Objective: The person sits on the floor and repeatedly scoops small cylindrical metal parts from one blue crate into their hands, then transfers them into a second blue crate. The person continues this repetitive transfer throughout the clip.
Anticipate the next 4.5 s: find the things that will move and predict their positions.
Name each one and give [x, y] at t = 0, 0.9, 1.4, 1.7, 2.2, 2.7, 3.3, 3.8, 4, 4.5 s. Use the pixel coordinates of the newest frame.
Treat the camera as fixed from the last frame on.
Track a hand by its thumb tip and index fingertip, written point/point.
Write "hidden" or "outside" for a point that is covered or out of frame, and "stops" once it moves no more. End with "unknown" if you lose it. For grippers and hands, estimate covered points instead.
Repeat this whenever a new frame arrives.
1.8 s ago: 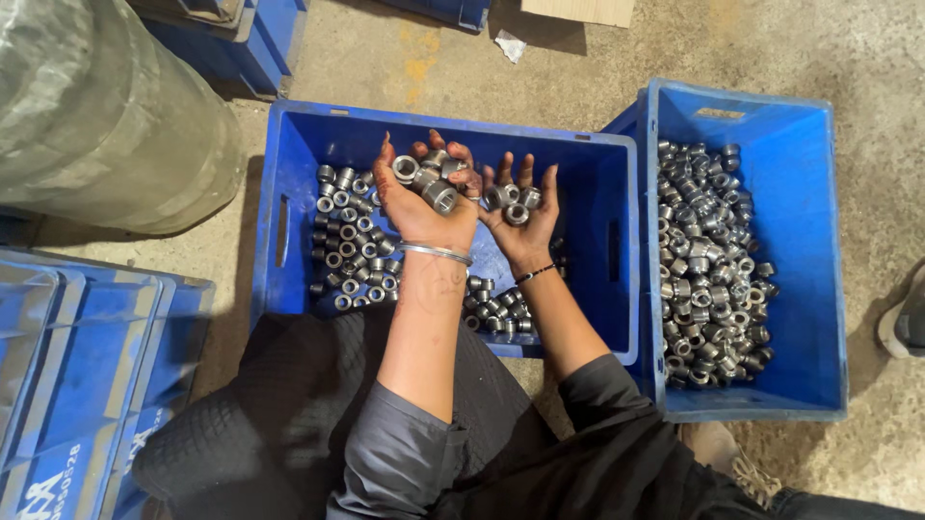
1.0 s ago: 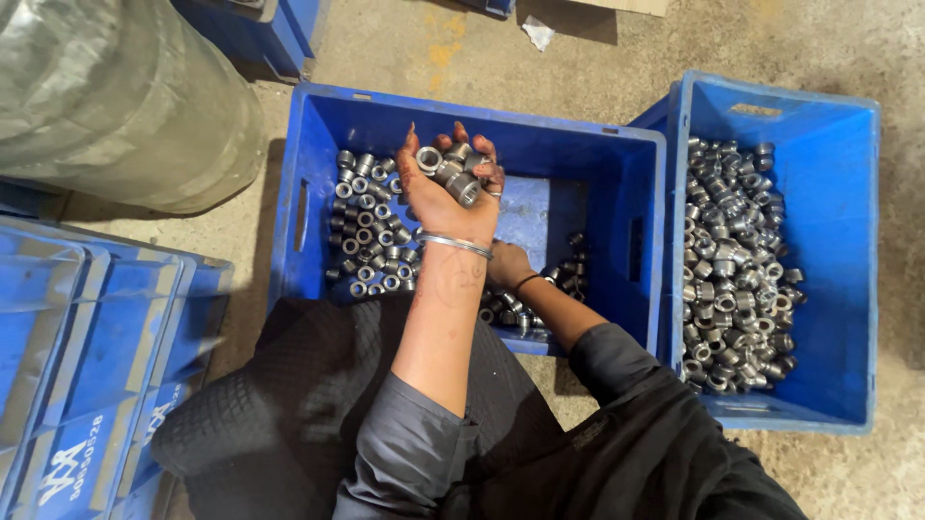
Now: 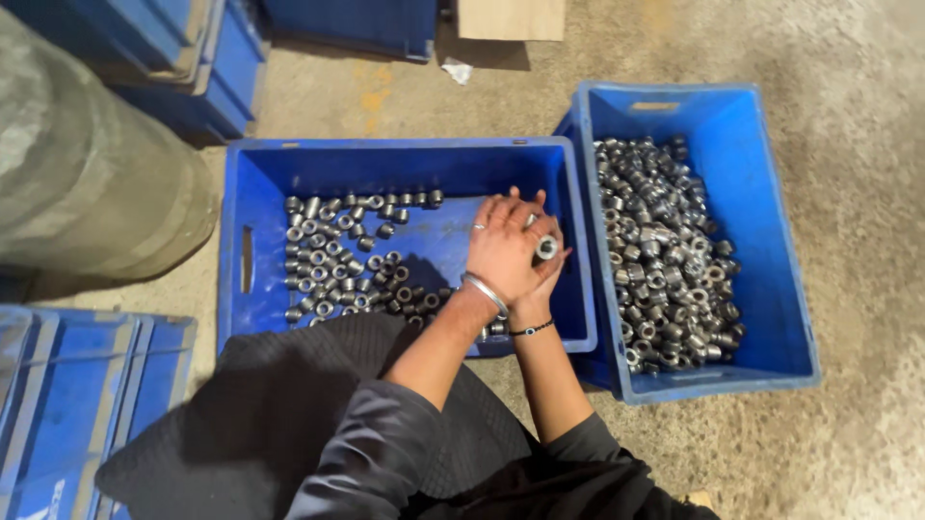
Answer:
handful of steel bushings: [543, 246] [628, 166] hidden hidden hidden hidden hidden hidden hidden hidden
handful of steel bushings: [529, 200] [634, 172] hidden hidden hidden hidden hidden hidden hidden hidden
left hand: [558, 256]/[545, 228] [461, 151]/[451, 149] [318, 153]/[334, 150] [327, 154]/[340, 154] [334, 155]/[348, 156] [329, 155]/[341, 156] [339, 157]/[350, 156] [336, 150]/[358, 133] [335, 150]/[363, 131] [321, 144]/[343, 112]
right hand: [558, 228]/[542, 203] [655, 152]/[639, 146] [411, 232]/[412, 196] [409, 230]/[413, 194] [409, 220]/[404, 197] [409, 203]/[392, 189] [398, 231]/[394, 216] [334, 163]/[321, 146] [384, 107]/[379, 103] [386, 221]/[389, 217]

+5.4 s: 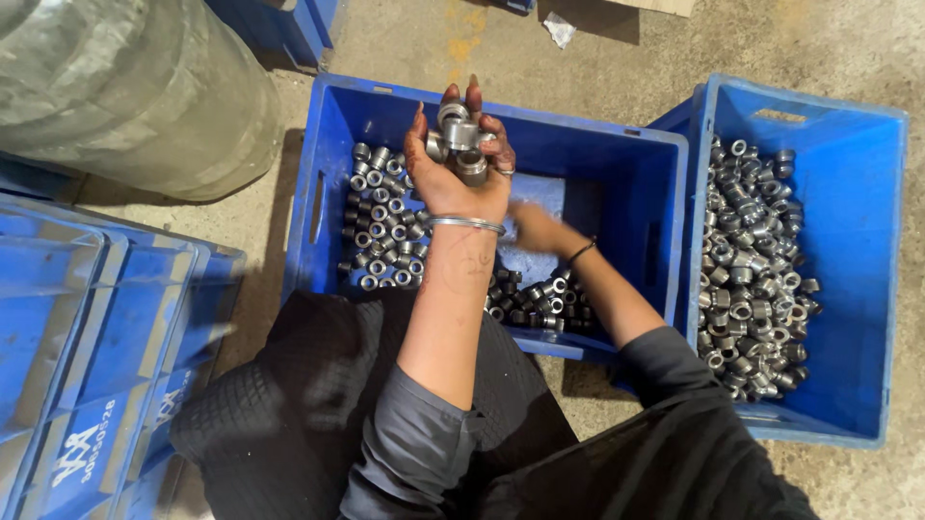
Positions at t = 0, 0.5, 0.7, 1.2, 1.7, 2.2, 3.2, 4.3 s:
handful of steel bushings: hidden hidden hidden hidden hidden hidden [522, 218] [500, 243]
left hand: [418, 112]/[450, 86] [416, 109]/[446, 85] [415, 109]/[445, 85] [419, 108]/[450, 87] [420, 108]/[450, 86] [416, 110]/[446, 89] [452, 112]/[482, 98] [437, 108]/[464, 92]
right hand: [505, 231]/[490, 204] [505, 290]/[481, 257] [503, 285]/[485, 255] [494, 291]/[466, 270] [497, 285]/[468, 267] [499, 271]/[472, 261] [507, 224]/[509, 214] [491, 219]/[482, 227]

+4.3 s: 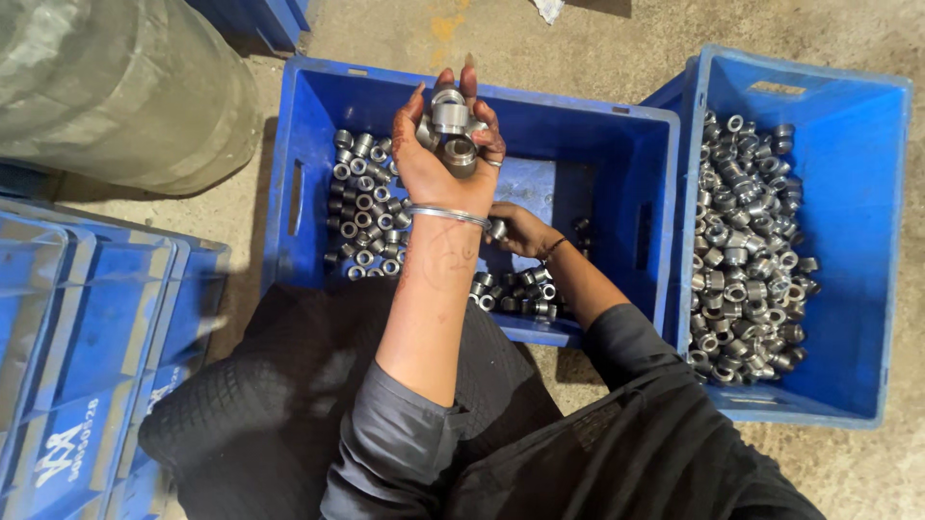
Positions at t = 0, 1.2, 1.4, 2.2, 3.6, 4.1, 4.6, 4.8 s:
handful of steel bushings: [452, 131] [447, 131] [461, 130] [868, 185] hidden hidden hidden hidden
handful of steel bushings: [496, 231] [509, 189] [511, 181] hidden hidden hidden hidden hidden
left hand: [420, 93]/[448, 75] [413, 94]/[442, 73] [429, 91]/[459, 72] [862, 147]/[865, 137] [406, 126]/[418, 127] [407, 129]/[419, 133] [411, 139]/[423, 139] [418, 142]/[429, 142]
right hand: [487, 206]/[477, 215] [479, 228]/[482, 213] [495, 194]/[496, 168] [885, 226]/[881, 226] [513, 291]/[500, 248] [488, 267]/[493, 259] [500, 300]/[488, 282] [503, 295]/[485, 281]

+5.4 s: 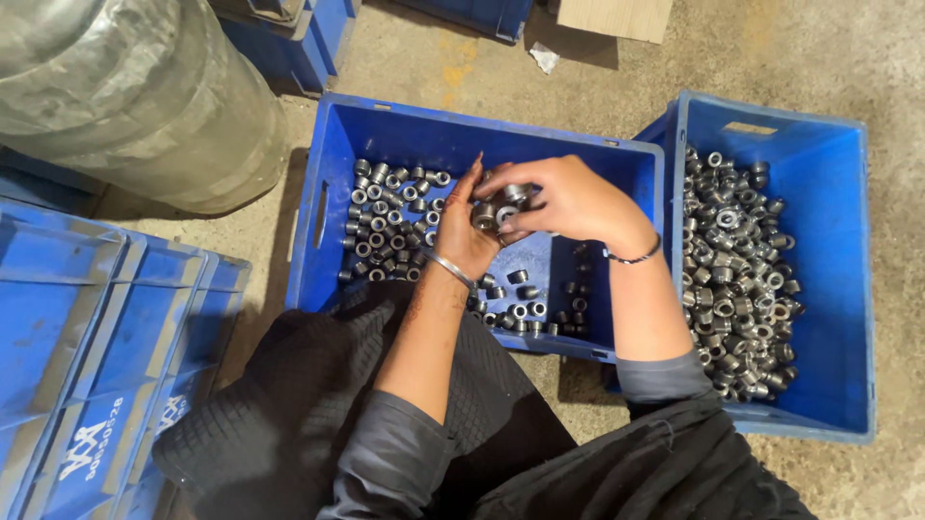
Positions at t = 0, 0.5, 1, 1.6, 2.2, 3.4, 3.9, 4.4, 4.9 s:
handful of steel bushings: [502, 208] [497, 210] [486, 198] [483, 189] stops
small white paper scrap: hidden [553, 200] [547, 171] hidden hidden hidden hidden hidden hidden
left hand: [471, 164]/[505, 171] [476, 166]/[505, 174] [467, 162]/[491, 169] [456, 159]/[484, 156] stops
right hand: [508, 230]/[482, 190] [535, 158]/[537, 143] [558, 153]/[559, 137] [523, 263]/[533, 243] [511, 290]/[510, 268] [486, 286]/[469, 244] [478, 283]/[466, 257] [472, 263]/[463, 236] [480, 271]/[470, 226]

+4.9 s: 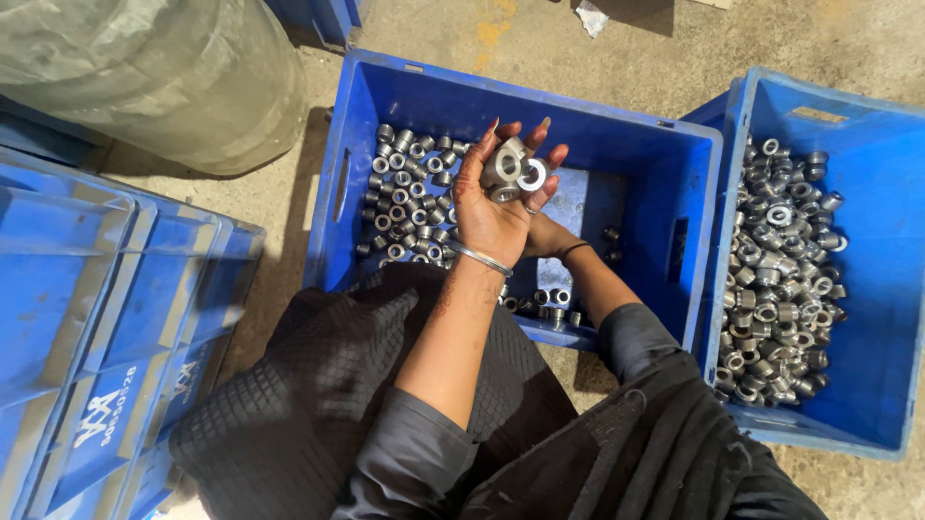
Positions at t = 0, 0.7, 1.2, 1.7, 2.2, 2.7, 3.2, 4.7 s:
handful of steel bushings: [513, 170] [585, 202] [854, 269] hidden hidden hidden hidden hidden
handful of steel bushings: hidden [726, 267] [881, 293] hidden hidden hidden hidden hidden
single steel bushing: hidden hidden hidden hidden [582, 180] [319, 178] hidden hidden
left hand: [482, 136]/[516, 128] [585, 161]/[605, 171] [903, 220]/[888, 183] [536, 145]/[550, 137] [535, 163]/[545, 174] [298, 162]/[301, 151] [232, 388]/[221, 372] [385, 211]/[393, 199]
right hand: [500, 252]/[492, 203] [688, 281]/[715, 256] [878, 300]/outside [598, 237]/[598, 223] [585, 200]/[598, 181] [587, 290]/[598, 289] [597, 274]/[607, 274] [411, 243]/[400, 218]

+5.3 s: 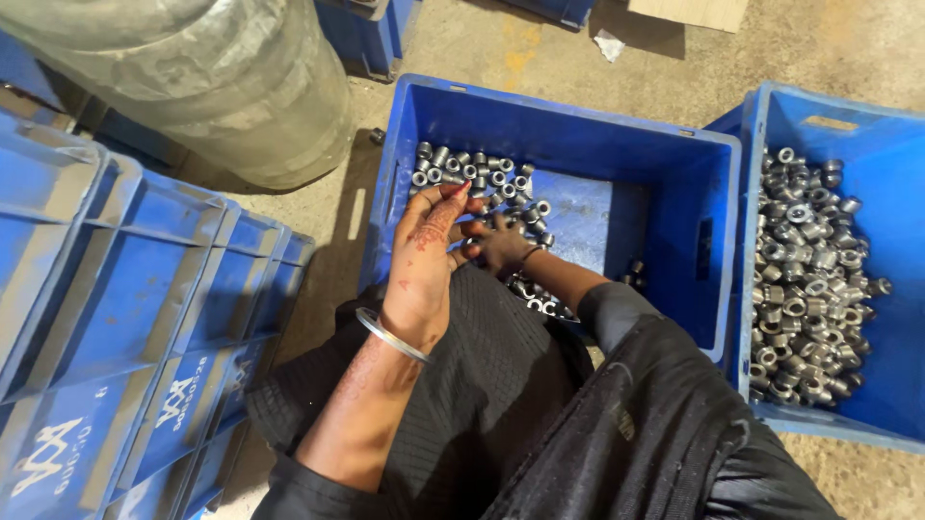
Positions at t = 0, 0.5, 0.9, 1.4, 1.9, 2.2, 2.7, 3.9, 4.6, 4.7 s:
handful of steel bushings: hidden hidden hidden hidden [531, 210] [515, 211] [497, 202] [495, 207] [497, 209] [503, 208]
left hand: [457, 198]/[466, 192] [486, 206]/[492, 207] [494, 217]/[503, 218] [469, 201]/[479, 198] [478, 180]/[510, 178] [484, 180]/[518, 173] [462, 183]/[493, 172] [460, 177]/[492, 168] [463, 176]/[496, 168] [468, 177]/[503, 165]
right hand: [484, 270]/[470, 249] [504, 294]/[482, 251] [485, 274]/[479, 261] [501, 267]/[495, 242] [540, 231]/[517, 192] [567, 178]/[567, 154] [562, 174]/[566, 168] [548, 196]/[548, 188] [547, 198]/[547, 206] [537, 227]/[549, 231]

